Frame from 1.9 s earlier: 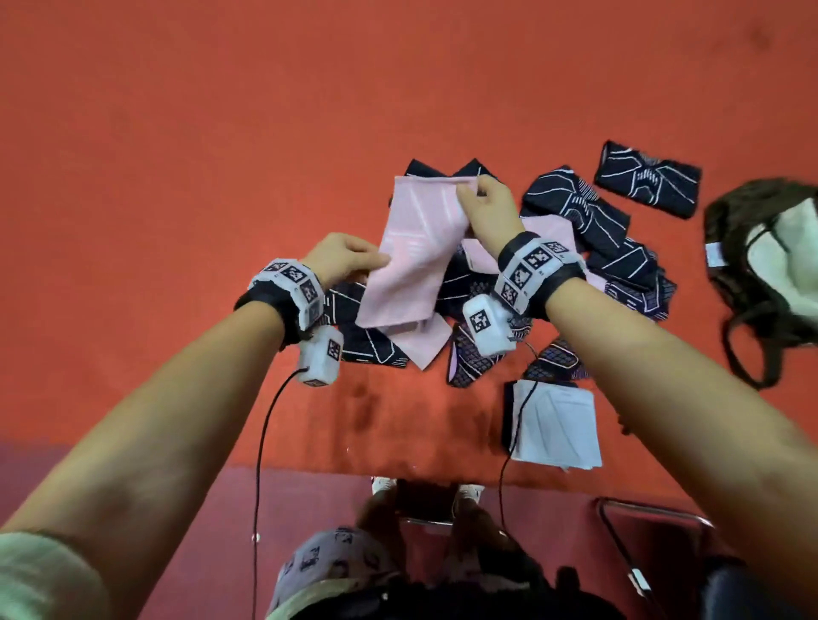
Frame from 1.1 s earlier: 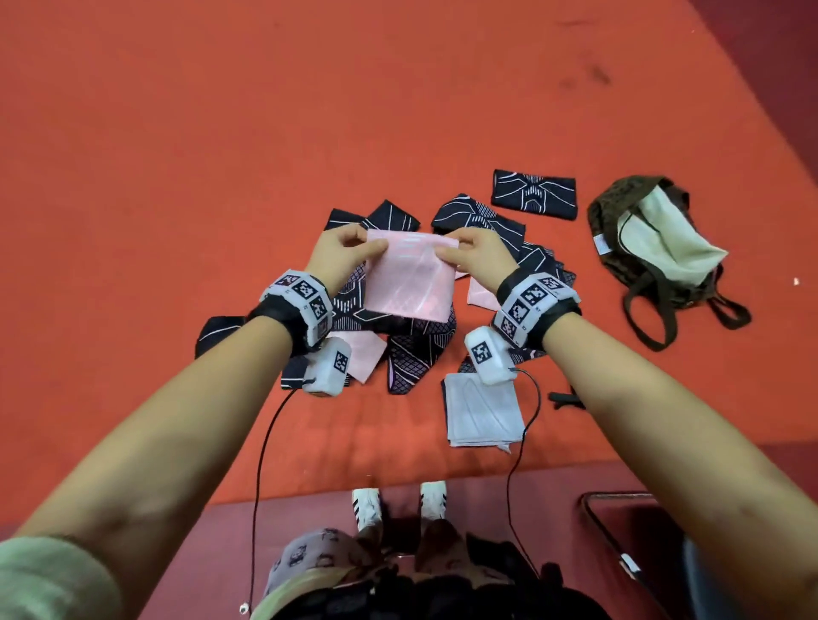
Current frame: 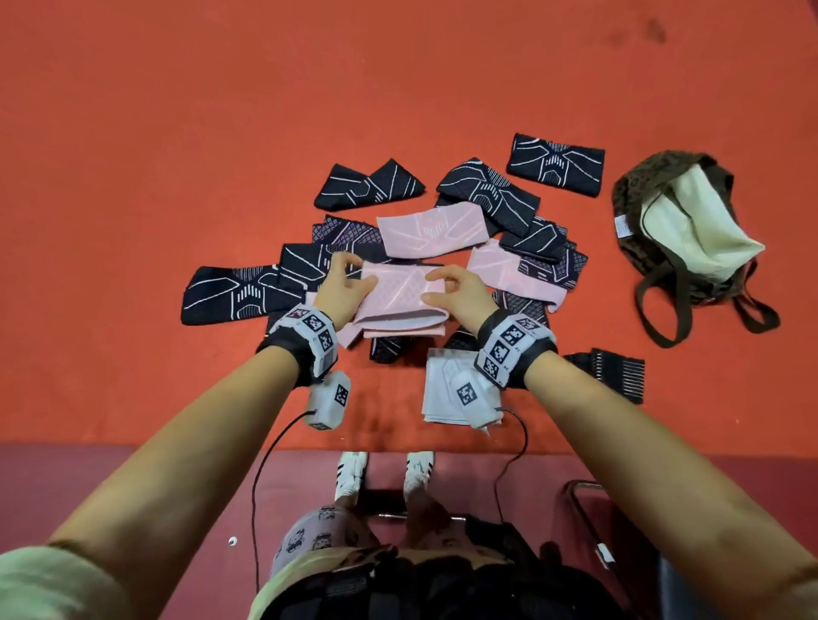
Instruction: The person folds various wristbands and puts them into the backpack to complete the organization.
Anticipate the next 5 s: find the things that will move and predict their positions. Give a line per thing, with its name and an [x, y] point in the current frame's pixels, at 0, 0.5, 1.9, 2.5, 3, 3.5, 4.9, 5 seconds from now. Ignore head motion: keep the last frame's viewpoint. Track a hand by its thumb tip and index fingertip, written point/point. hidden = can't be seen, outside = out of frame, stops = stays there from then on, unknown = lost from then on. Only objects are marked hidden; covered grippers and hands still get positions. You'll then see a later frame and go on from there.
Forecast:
pink fabric wristband: [401, 297] [360, 379] [371, 394] stops
pink fabric wristband: [432, 230] [432, 230] [432, 230] [432, 230] [444, 214] [443, 211] [346, 278] [347, 280]
left hand: [372, 279]/[366, 268] [343, 399]/[348, 353] [376, 326]/[376, 305] [436, 246]/[436, 221] [436, 247]/[439, 227] [419, 217]/[427, 214] [344, 267]/[354, 264] [343, 271]/[354, 264]
right hand: [426, 299]/[428, 283] [377, 397]/[385, 357] [395, 332]/[398, 320] [480, 238]/[493, 228] [470, 232]/[475, 234] [464, 212]/[485, 195] [370, 287]/[371, 279] [382, 272]/[400, 249]

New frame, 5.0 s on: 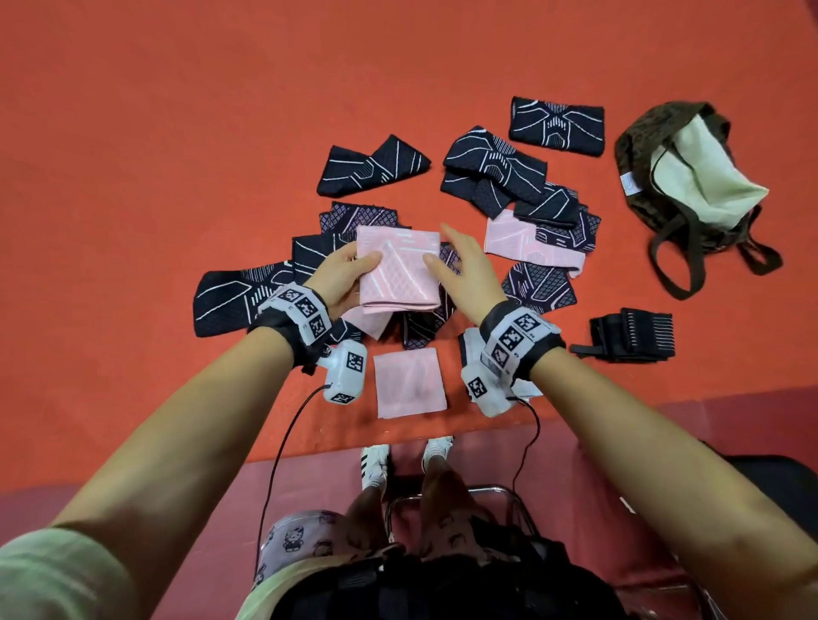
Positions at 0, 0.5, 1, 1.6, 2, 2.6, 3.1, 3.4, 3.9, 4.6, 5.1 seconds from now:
pink fabric wristband: [399, 268] [395, 311] [404, 380] stops
pink fabric wristband: [369, 322] [369, 322] [369, 322] [369, 322] [369, 322] [362, 298] [354, 257] [371, 240] [371, 257] [399, 257] [409, 243]
left hand: [381, 260]/[390, 251] [376, 278]/[381, 285] [389, 374]/[385, 339] [389, 388]/[397, 347] [360, 351]/[363, 332] [340, 305]/[348, 292] [326, 269]/[324, 265] [338, 244]/[338, 247] [353, 237]/[362, 238] [386, 246]/[389, 231] [377, 217]/[372, 224]
right hand: [427, 256]/[438, 230] [411, 280]/[419, 290] [428, 362]/[415, 344] [430, 383]/[428, 352] [401, 341]/[396, 315] [377, 312]/[368, 297] [379, 247]/[370, 249] [407, 201]/[399, 193] [419, 263]/[394, 233] [430, 233]/[429, 237] [435, 214]/[438, 216]

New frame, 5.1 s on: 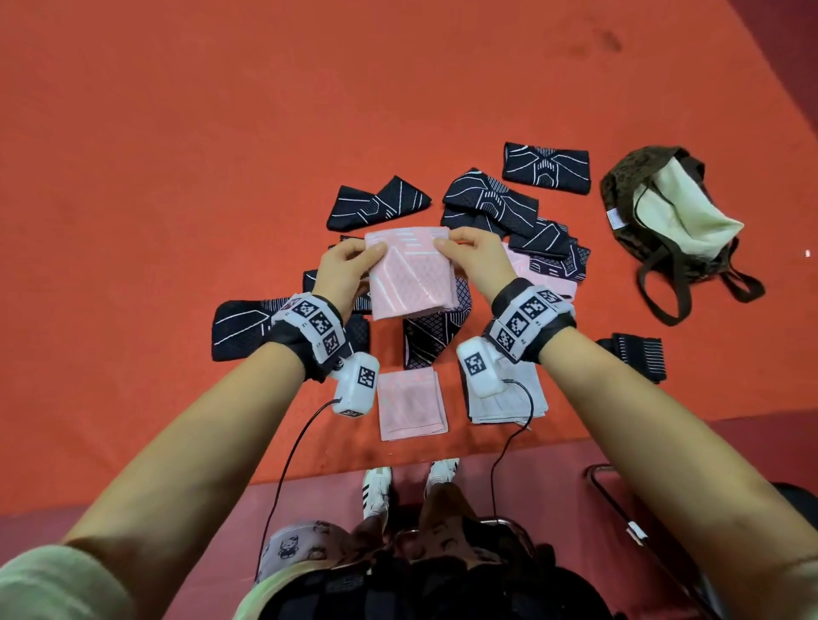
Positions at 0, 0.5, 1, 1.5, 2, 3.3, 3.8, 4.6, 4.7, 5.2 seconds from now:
pink fabric wristband: [412, 272] [417, 292] [414, 381] [404, 402] [415, 409] stops
pink fabric wristband: [539, 275] [539, 275] [539, 275] [539, 275] [539, 275] [517, 278] [526, 267] [506, 245] [499, 246] [498, 239]
left hand: [383, 249]/[379, 255] [387, 258]/[378, 273] [395, 398]/[389, 360] [387, 422]/[373, 383] [410, 427]/[395, 375] [524, 292]/[521, 277] [532, 275]/[531, 270] [527, 214]/[523, 225] [520, 209]/[518, 220] [482, 205]/[476, 221]
right hand: [435, 246]/[438, 248] [436, 257]/[454, 273] [426, 382]/[433, 358] [425, 399]/[416, 370] [412, 422]/[421, 377] [561, 301]/[561, 284] [577, 268]/[572, 270] [555, 231]/[546, 228] [535, 247]/[537, 232] [545, 212]/[544, 202]

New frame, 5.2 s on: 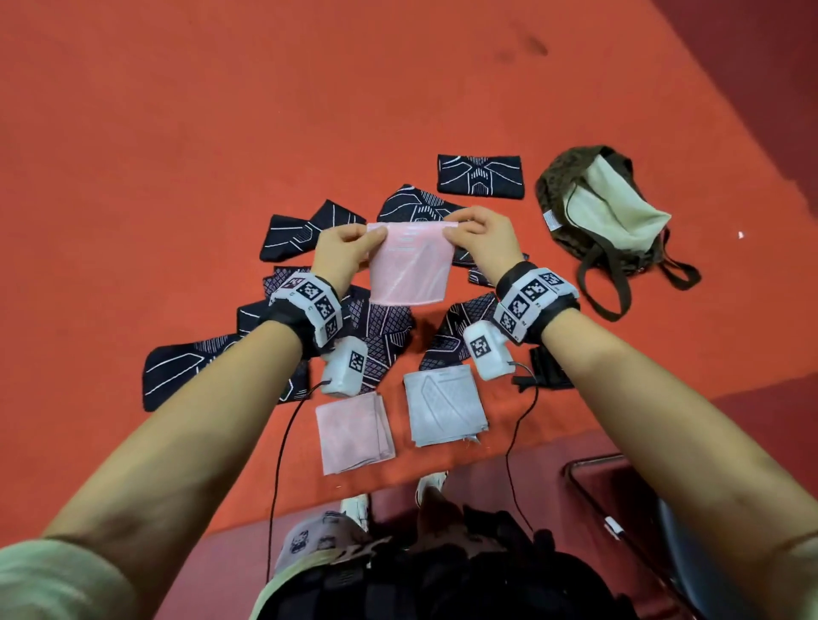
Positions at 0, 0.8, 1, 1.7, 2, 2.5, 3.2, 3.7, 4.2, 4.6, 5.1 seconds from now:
pink fabric wristband: [410, 262] [399, 264] [386, 269] [351, 350] [352, 411] [352, 430] stops
black wristband with white lines: [258, 316] [258, 316] [258, 316] [258, 316] [258, 316] [258, 316] [258, 316] [258, 316] [295, 316] [287, 316] [274, 305]
left hand: [382, 233]/[378, 249] [380, 282]/[369, 235] [368, 289]/[355, 238] [325, 358]/[328, 322] [337, 438]/[327, 387] [332, 458]/[331, 402] [342, 464]/[338, 406] [278, 334]/[272, 314] [257, 320]/[233, 324] [254, 321]/[237, 322] [240, 300]/[238, 293]
right hand: [447, 233]/[446, 223] [442, 235]/[444, 222] [412, 264]/[418, 253] [369, 358]/[366, 312] [367, 426]/[365, 372] [368, 443]/[364, 390] [368, 446]/[364, 392] [336, 327]/[351, 309] [329, 311]/[360, 298] [333, 306]/[342, 301] [328, 287]/[341, 281]

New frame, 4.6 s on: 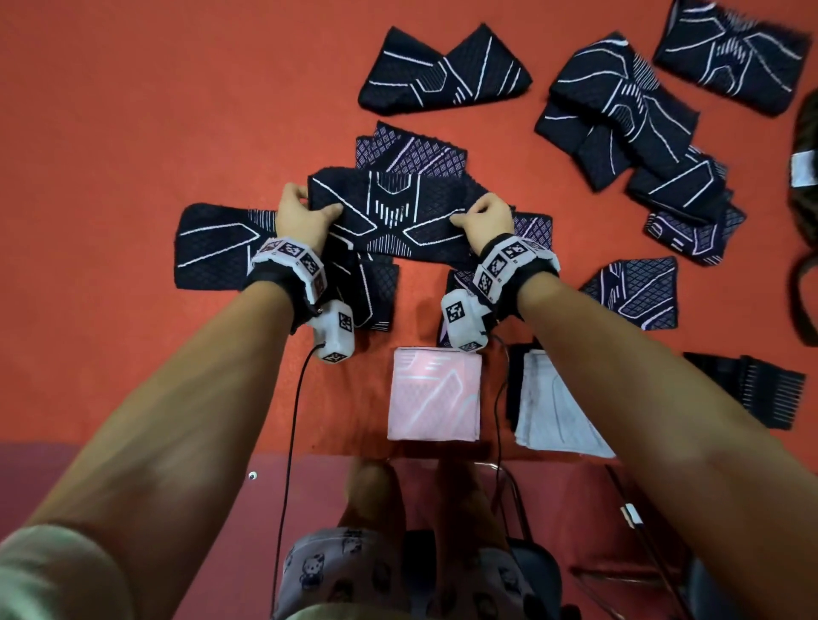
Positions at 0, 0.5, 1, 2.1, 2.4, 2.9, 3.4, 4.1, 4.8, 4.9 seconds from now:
black wristband with white lines: [392, 215] [403, 233] [521, 371] [595, 426] [569, 444] [479, 425] [439, 403] stops
black wristband with white lines: [234, 247] [234, 247] [234, 247] [234, 247] [234, 247] [234, 247] [234, 247] [234, 247] [272, 252] [272, 253]
left hand: [338, 204]/[316, 199] [344, 179]/[344, 165] [436, 197]/[455, 193] [533, 286]/[528, 263] [524, 289]/[519, 315] [449, 366]/[472, 339] [416, 424]/[424, 356] [315, 315]/[311, 281] [279, 237]/[260, 212] [279, 241]/[265, 224]
right hand: [451, 214]/[471, 212] [478, 195]/[510, 194] [544, 196]/[568, 206] [578, 334]/[584, 306] [587, 323]/[585, 339] [505, 362]/[502, 324] [453, 414]/[458, 350] [384, 302]/[400, 262] [336, 267]/[352, 261] [344, 260]/[352, 254]

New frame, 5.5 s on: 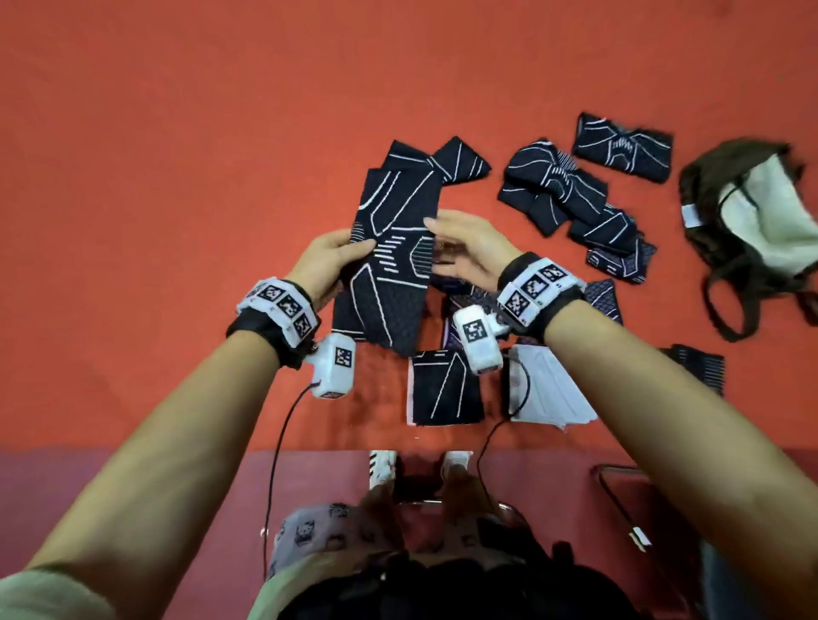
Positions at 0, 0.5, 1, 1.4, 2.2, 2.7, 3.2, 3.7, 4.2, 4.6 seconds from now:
black wristband with white lines: [394, 256] [472, 241] [488, 282] [504, 267] [509, 294] [504, 311] [495, 305] [459, 363] [446, 390] [445, 389]
left hand: [373, 247]/[380, 241] [424, 240]/[439, 223] [427, 234]/[451, 234] [465, 241]/[467, 214] [475, 287]/[468, 267] [477, 274]/[466, 279] [464, 316]/[467, 302] [433, 375]/[452, 344] [426, 398]/[436, 361] [441, 421]/[438, 362]
right hand: [420, 225]/[412, 218] [500, 240]/[487, 217] [541, 250]/[508, 235] [532, 215]/[505, 234] [538, 249]/[539, 267] [524, 288]/[548, 288] [518, 311]/[514, 302] [486, 354]/[483, 347] [471, 386]/[468, 344] [458, 394]/[460, 354]

